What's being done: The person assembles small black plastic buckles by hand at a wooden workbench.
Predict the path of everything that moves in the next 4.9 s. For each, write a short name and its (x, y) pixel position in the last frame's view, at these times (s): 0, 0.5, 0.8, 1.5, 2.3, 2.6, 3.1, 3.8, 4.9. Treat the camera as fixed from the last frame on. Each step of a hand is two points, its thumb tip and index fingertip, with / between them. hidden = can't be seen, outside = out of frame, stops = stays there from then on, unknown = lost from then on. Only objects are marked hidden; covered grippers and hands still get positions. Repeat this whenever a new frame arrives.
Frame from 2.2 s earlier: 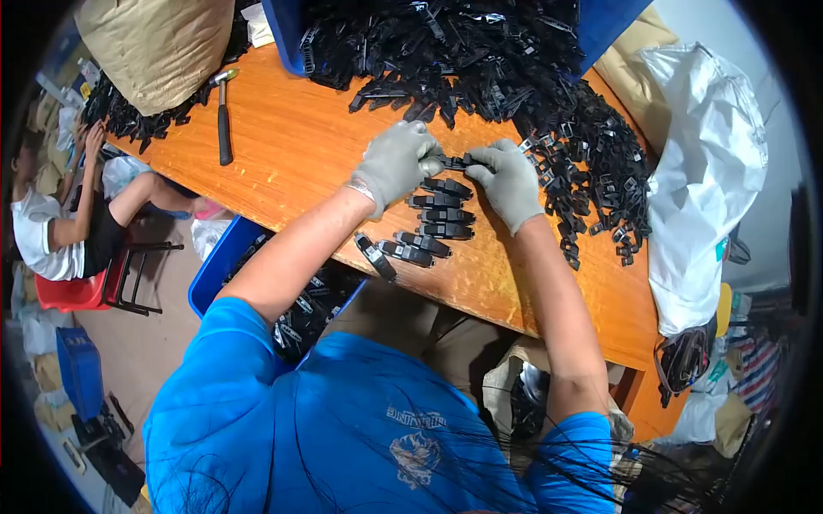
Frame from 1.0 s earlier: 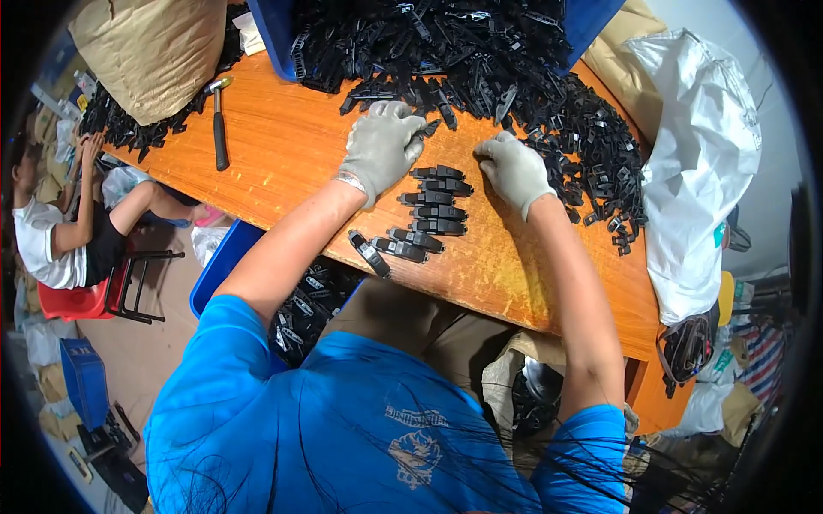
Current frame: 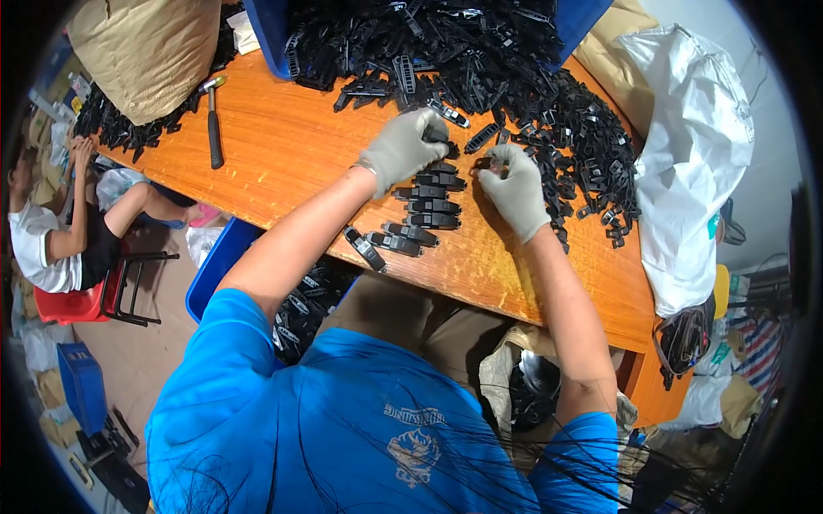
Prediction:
small black buckle clip: (485, 163) (476, 170) (461, 152) (448, 158) hidden hidden hidden hidden hidden
left hand: (447, 149)/(445, 135) (426, 154)/(426, 144) (426, 152)/(429, 144) (424, 158)/(429, 146) (307, 286)/(304, 230) (249, 288)/(239, 264) (318, 119)/(304, 87) (374, 98)/(358, 67) (361, 93)/(337, 64)
right hand: (482, 171)/(487, 157) (479, 181)/(484, 170) (463, 159)/(464, 148) (451, 163)/(451, 157) (318, 228)/(315, 203) (375, 257)/(374, 233) (509, 261)/(507, 249) (503, 262)/(501, 253) (540, 64)/(548, 60)

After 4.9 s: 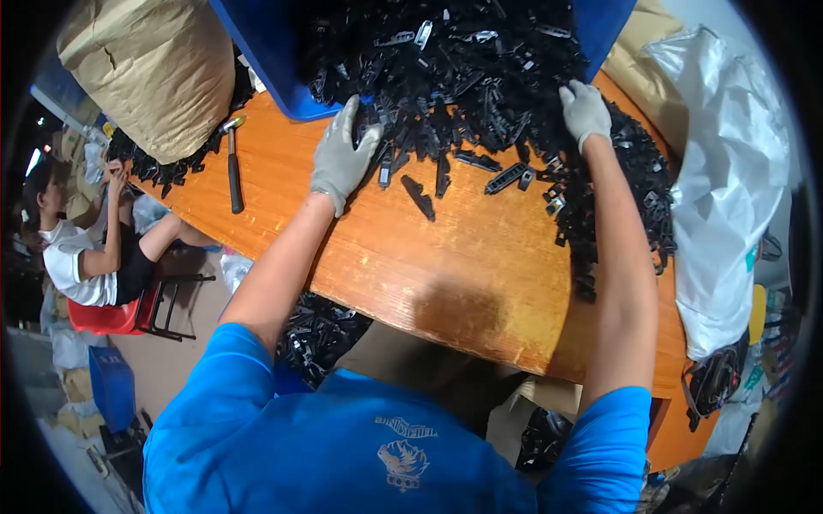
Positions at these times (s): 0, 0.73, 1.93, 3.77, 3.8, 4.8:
black plastic buckle piece: hidden hidden hidden (491, 233) (490, 231) (451, 284)
left hand: (374, 134)/(348, 104) (373, 126)/(349, 96) (366, 120)/(343, 99) (496, 243)/(489, 211) (496, 239)/(490, 213) (461, 291)/(469, 266)
right hand: (561, 86)/(570, 81) (509, 103)/(522, 110) (544, 129)/(554, 122) (531, 203)/(519, 188) (529, 204)/(518, 189) (466, 300)/(459, 279)

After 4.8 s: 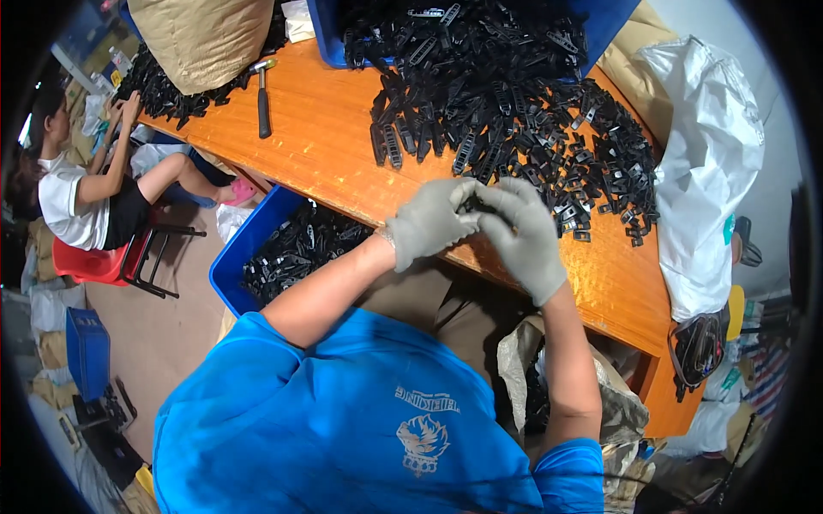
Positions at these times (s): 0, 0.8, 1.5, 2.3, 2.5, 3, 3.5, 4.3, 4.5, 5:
black plastic buckle piece: (473, 206) (463, 228) (443, 205) (379, 222) hidden hidden hidden hidden hidden hidden
long black buckle body: hidden hidden (398, 194) (361, 216) hidden hidden hidden hidden hidden hidden
long black buckle body: hidden hidden (377, 141) (377, 141) (377, 141) (387, 154) (394, 183) hidden hidden hidden
small black buckle clip: hidden hidden hidden hidden (471, 178) (457, 182) (419, 180) hidden hidden hidden
long black buckle body: hidden hidden hidden hidden hidden hidden hidden (406, 137) (409, 138) (414, 171)
small black buckle clip: hidden hidden hidden hidden hidden hidden hidden hidden (473, 175) (489, 186)
left hand: (480, 217)/(486, 196) (393, 161)/(408, 145) (384, 199)/(384, 184) (345, 222)/(348, 210) (338, 185)/(346, 168) (375, 162)/(371, 157) (380, 193)/(379, 178) (353, 179)/(360, 165) (396, 150)/(405, 131) (410, 197)/(409, 185)
right hand: (488, 216)/(484, 195) (468, 240)/(469, 224) (444, 214)/(444, 207) (395, 226)/(394, 213) (463, 186)/(471, 176) (457, 191)/(466, 181) (419, 189)/(421, 177) (465, 201)/(466, 196) (480, 181)/(477, 169) (494, 194)/(495, 182)

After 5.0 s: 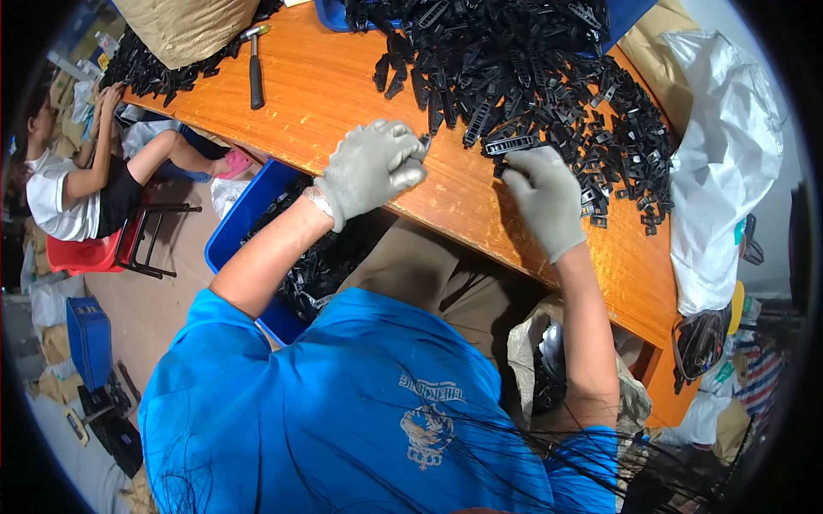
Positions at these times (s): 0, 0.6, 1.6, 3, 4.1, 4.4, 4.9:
long black buckle body: (422, 145) (428, 180) (412, 173) hidden hidden hidden hidden
small black buckle clip: (503, 163) (473, 183) (434, 175) hidden hidden hidden hidden
long black buckle body: hidden hidden hidden (425, 158) (418, 165) (405, 172) hidden
small black buckle clip: hidden hidden hidden (472, 176) (441, 164) (416, 172) hidden
left hand: (416, 173)/(415, 160) (424, 195)/(430, 172) (400, 178)/(400, 164) (405, 164)/(410, 151) (403, 169)/(403, 159) (397, 173)/(397, 164) (504, 167)/(500, 144)
right hand: (509, 172)/(509, 159) (475, 195)/(472, 184) (436, 182)/(437, 174) (474, 188)/(476, 173) (443, 172)/(443, 160) (423, 179)/(426, 170) (524, 168)/(516, 157)

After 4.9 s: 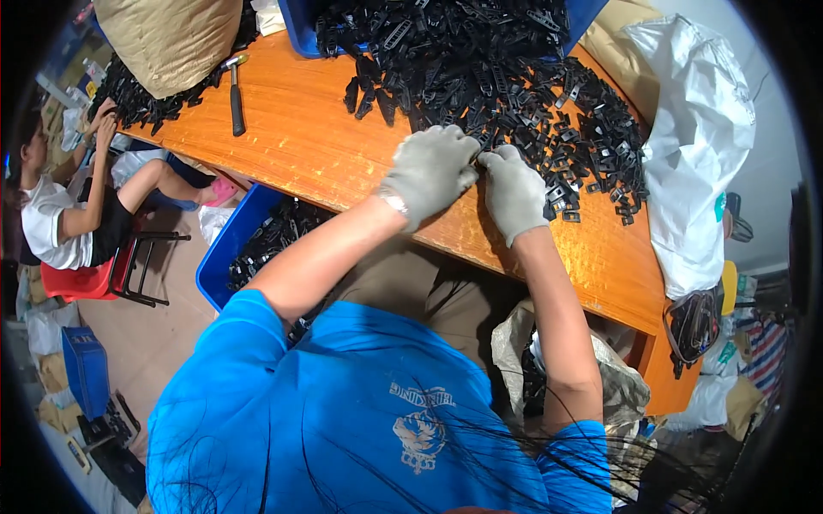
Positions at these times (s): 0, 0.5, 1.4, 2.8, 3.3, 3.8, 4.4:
long black buckle body: hidden (437, 176) (418, 197) (408, 189) (352, 196) hidden hidden
small black buckle clip: hidden (467, 181) (450, 192) (431, 189) (371, 199) hidden hidden
long black buckle body: hidden hidden hidden hidden hidden (508, 174) (446, 193)
small black buckle clip: hidden hidden hidden hidden hidden (514, 202) (514, 181)
left hand: (472, 173)/(467, 152) (435, 169)/(432, 155) (411, 185)/(412, 178) (397, 196)/(392, 187) (337, 202)/(338, 191) (501, 181)/(505, 164) (436, 206)/(439, 190)
right hand: (493, 173)/(484, 163) (458, 191)/(477, 182) (456, 203)/(455, 191) (439, 197)/(436, 183) (416, 213)/(415, 201) (511, 208)/(515, 201) (502, 180)/(508, 169)

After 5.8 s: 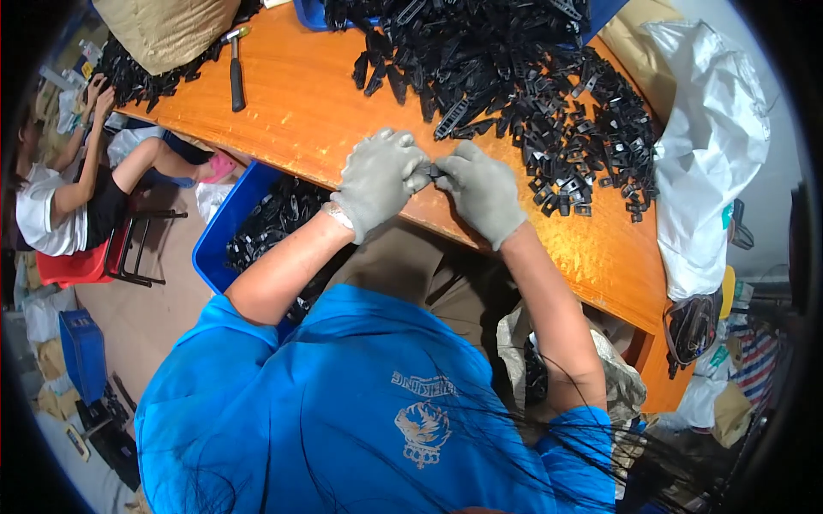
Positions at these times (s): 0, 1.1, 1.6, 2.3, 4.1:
long black buckle body: hidden (476, 148) (451, 142) (442, 170) hidden
small black buckle clip: hidden (523, 156) (496, 163) (474, 170) hidden
left hand: (422, 179)/(418, 174) (463, 146)/(457, 141) (459, 157)/(461, 130) (419, 175)/(418, 164) (422, 147)/(425, 134)
right hand: (440, 184)/(438, 173) (530, 156)/(531, 144) (498, 171)/(498, 162) (480, 185)/(483, 172) (490, 160)/(486, 158)

